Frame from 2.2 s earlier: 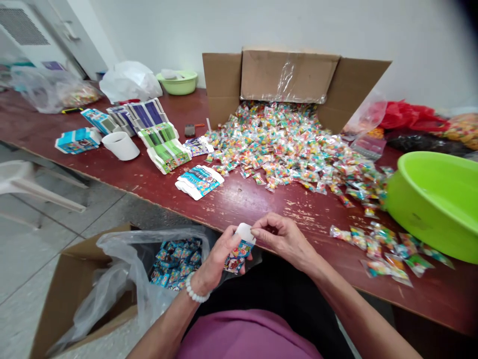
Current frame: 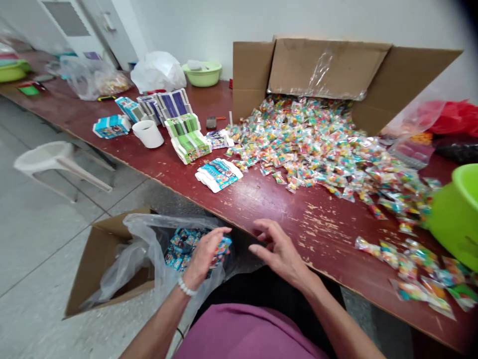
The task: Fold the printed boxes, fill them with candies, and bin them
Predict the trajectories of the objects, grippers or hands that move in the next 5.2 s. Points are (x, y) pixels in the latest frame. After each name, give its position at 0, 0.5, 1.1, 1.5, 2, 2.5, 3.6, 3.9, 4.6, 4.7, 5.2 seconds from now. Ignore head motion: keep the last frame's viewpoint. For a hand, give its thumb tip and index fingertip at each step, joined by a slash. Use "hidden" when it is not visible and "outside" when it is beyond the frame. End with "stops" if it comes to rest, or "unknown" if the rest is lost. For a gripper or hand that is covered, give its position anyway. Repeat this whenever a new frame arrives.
blue printed candy box: hidden (221, 172) (239, 187) (259, 204) (260, 217) (270, 213) (267, 234) (269, 235) (271, 232) (273, 238) (270, 248)
left hand: (224, 235)/(231, 233) (223, 183)/(214, 176) (234, 190)/(228, 192) (258, 208)/(253, 213) (258, 200)/(255, 208) (253, 189)/(254, 187) (277, 249)/(280, 238) (273, 249)/(277, 243) (282, 244)/(277, 234) (280, 241)/(271, 220) (274, 234)/(274, 224)
right hand: (253, 247)/(253, 226) (276, 223)/(273, 219) (275, 213)/(274, 211) (271, 194)/(271, 198) (278, 202)/(272, 201) (287, 200)/(285, 203) (273, 233)/(276, 217) (276, 241)/(275, 241) (283, 224)/(278, 234) (284, 224)/(277, 226) (280, 226)/(277, 230)

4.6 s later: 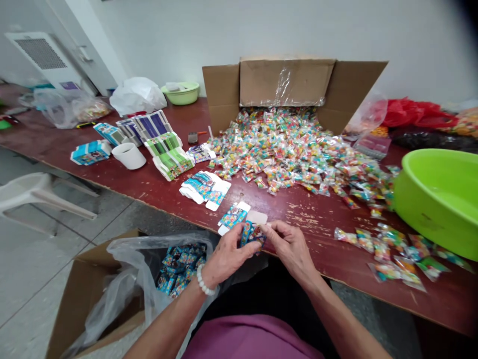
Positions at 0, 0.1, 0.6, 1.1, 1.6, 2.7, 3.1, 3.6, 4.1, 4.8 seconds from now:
blue printed candy box: (252, 237) (254, 242) (252, 253) (251, 254) (245, 256) (244, 270) (222, 303) (237, 263) (242, 264) (236, 267)
wrapped colorful candy: hidden hidden hidden hidden hidden hidden (277, 187) (259, 233) (253, 250) hidden
left hand: (263, 247)/(258, 238) (260, 244)/(252, 225) (253, 238)/(254, 229) (249, 232)/(258, 230) (241, 225)/(261, 249) (245, 249)/(250, 244) (222, 307)/(227, 284) (246, 264)/(249, 251) (239, 234)/(257, 250) (234, 231)/(247, 244)
right hand: (260, 228)/(259, 238) (261, 228)/(257, 230) (258, 229)/(257, 234) (258, 233)/(259, 235) (250, 232)/(251, 236) (261, 209)/(259, 207) (274, 188)/(271, 187) (265, 225)/(262, 223) (256, 234)/(260, 237) (245, 250)/(244, 252)

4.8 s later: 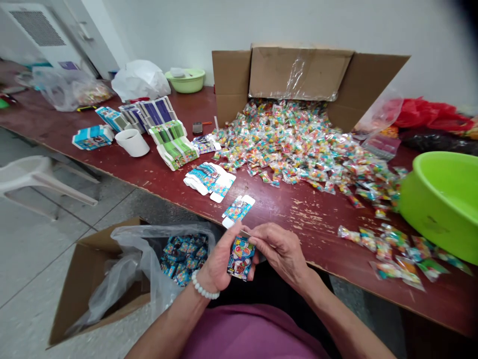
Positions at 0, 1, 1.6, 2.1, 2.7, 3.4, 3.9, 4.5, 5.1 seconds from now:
blue printed candy box: (241, 257) (230, 253) hidden hidden hidden hidden hidden hidden hidden
blue printed candy box: (238, 209) (238, 209) (236, 216) (244, 247) (246, 244) (250, 244) (246, 257) (244, 254) (246, 252)
left hand: (240, 222)/(252, 236) (230, 231)/(240, 226) (231, 223)/(230, 233) (246, 270)/(256, 252) (270, 268)/(259, 263) (252, 242)/(244, 223) (249, 237)/(238, 226) (241, 226)/(260, 232) (248, 230)/(256, 222)
right hand: (251, 241)/(250, 243) (230, 267)/(234, 239) (241, 208)/(248, 198) (250, 221)/(253, 217) (240, 247)/(243, 225) (258, 230)/(257, 224) (253, 233)/(253, 236) (249, 234)/(249, 234) (250, 232)/(249, 234)

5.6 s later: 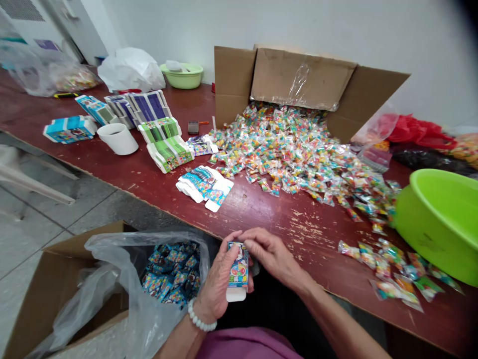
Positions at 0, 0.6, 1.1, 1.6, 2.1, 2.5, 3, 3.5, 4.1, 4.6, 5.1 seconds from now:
blue printed candy box: (238, 269) (211, 327) (244, 284) (249, 284) (245, 284) (239, 280) (243, 284) (243, 283) (206, 273) hidden hidden
blue printed candy box: (219, 194) (219, 194) (219, 194) (219, 194) (219, 194) (219, 194) (219, 194) (219, 194) (219, 194) (217, 199) (236, 265)
wrapped colorful candy: hidden (281, 206) (255, 261) (260, 266) hidden hidden hidden hidden hidden hidden hidden
left hand: (237, 244)/(241, 234) (209, 334)/(216, 312) (255, 287)/(254, 268) (261, 291)/(261, 269) (248, 256)/(255, 261) (241, 251)/(247, 253) (240, 245)/(255, 248) (239, 244)/(259, 248) (209, 252)/(213, 246) (196, 234)/(196, 225) (241, 276)/(259, 268)
right hand: (248, 241)/(240, 239) (281, 203)/(277, 201) (259, 256)/(256, 248) (267, 253)/(266, 252) (262, 262)/(255, 250) (262, 256)/(255, 243) (254, 265)/(252, 266) (252, 263)/(251, 268) (236, 231)/(235, 228) (220, 196)/(230, 185) (242, 230)/(242, 224)

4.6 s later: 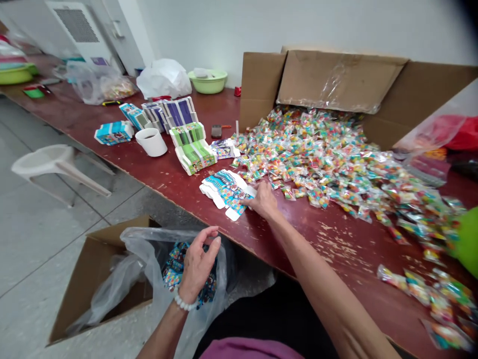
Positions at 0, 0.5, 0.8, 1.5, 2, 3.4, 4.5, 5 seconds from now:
blue printed candy box: (239, 203) (265, 280) (274, 276) (269, 269) (272, 287) (261, 281) (248, 259) (278, 288)
wrapped colorful candy: hidden hidden hidden hidden hidden hidden (288, 216) (289, 262)
left hand: (220, 238)/(219, 229) (274, 295)/(290, 286) (302, 309)/(295, 295) (283, 272)/(258, 239) (275, 269)/(270, 259) (257, 249)/(273, 258) (245, 248)/(234, 241) (286, 306)/(281, 278)
right hand: (242, 200)/(252, 189) (272, 243)/(270, 235) (275, 281)/(267, 251) (282, 256)/(282, 235) (283, 264)/(280, 250) (272, 259)/(270, 267) (293, 212)/(287, 208) (293, 256)/(288, 250)

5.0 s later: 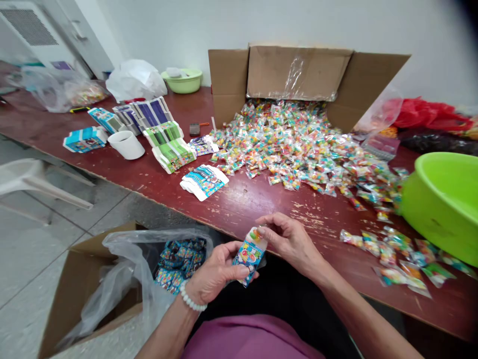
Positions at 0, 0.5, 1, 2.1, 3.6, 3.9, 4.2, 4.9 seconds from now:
blue printed candy box: (249, 258) (249, 254) (242, 258) (231, 262) hidden hidden hidden hidden
blue printed candy box: (208, 181) (208, 181) (208, 181) (208, 181) (233, 236) (238, 241) stops
left hand: (252, 270)/(252, 251) (258, 270)/(259, 245) (240, 232)/(254, 240) (233, 233)/(244, 240) (235, 243)/(246, 236) (255, 265)/(255, 251) (259, 254)/(253, 247) (244, 240)/(231, 216)
right hand: (259, 229)/(256, 226) (258, 228)/(256, 231) (255, 236)/(254, 229) (237, 250)/(234, 253) (240, 212)/(238, 210) (230, 240)/(235, 216) (233, 234)/(231, 231) (244, 227)/(247, 217)

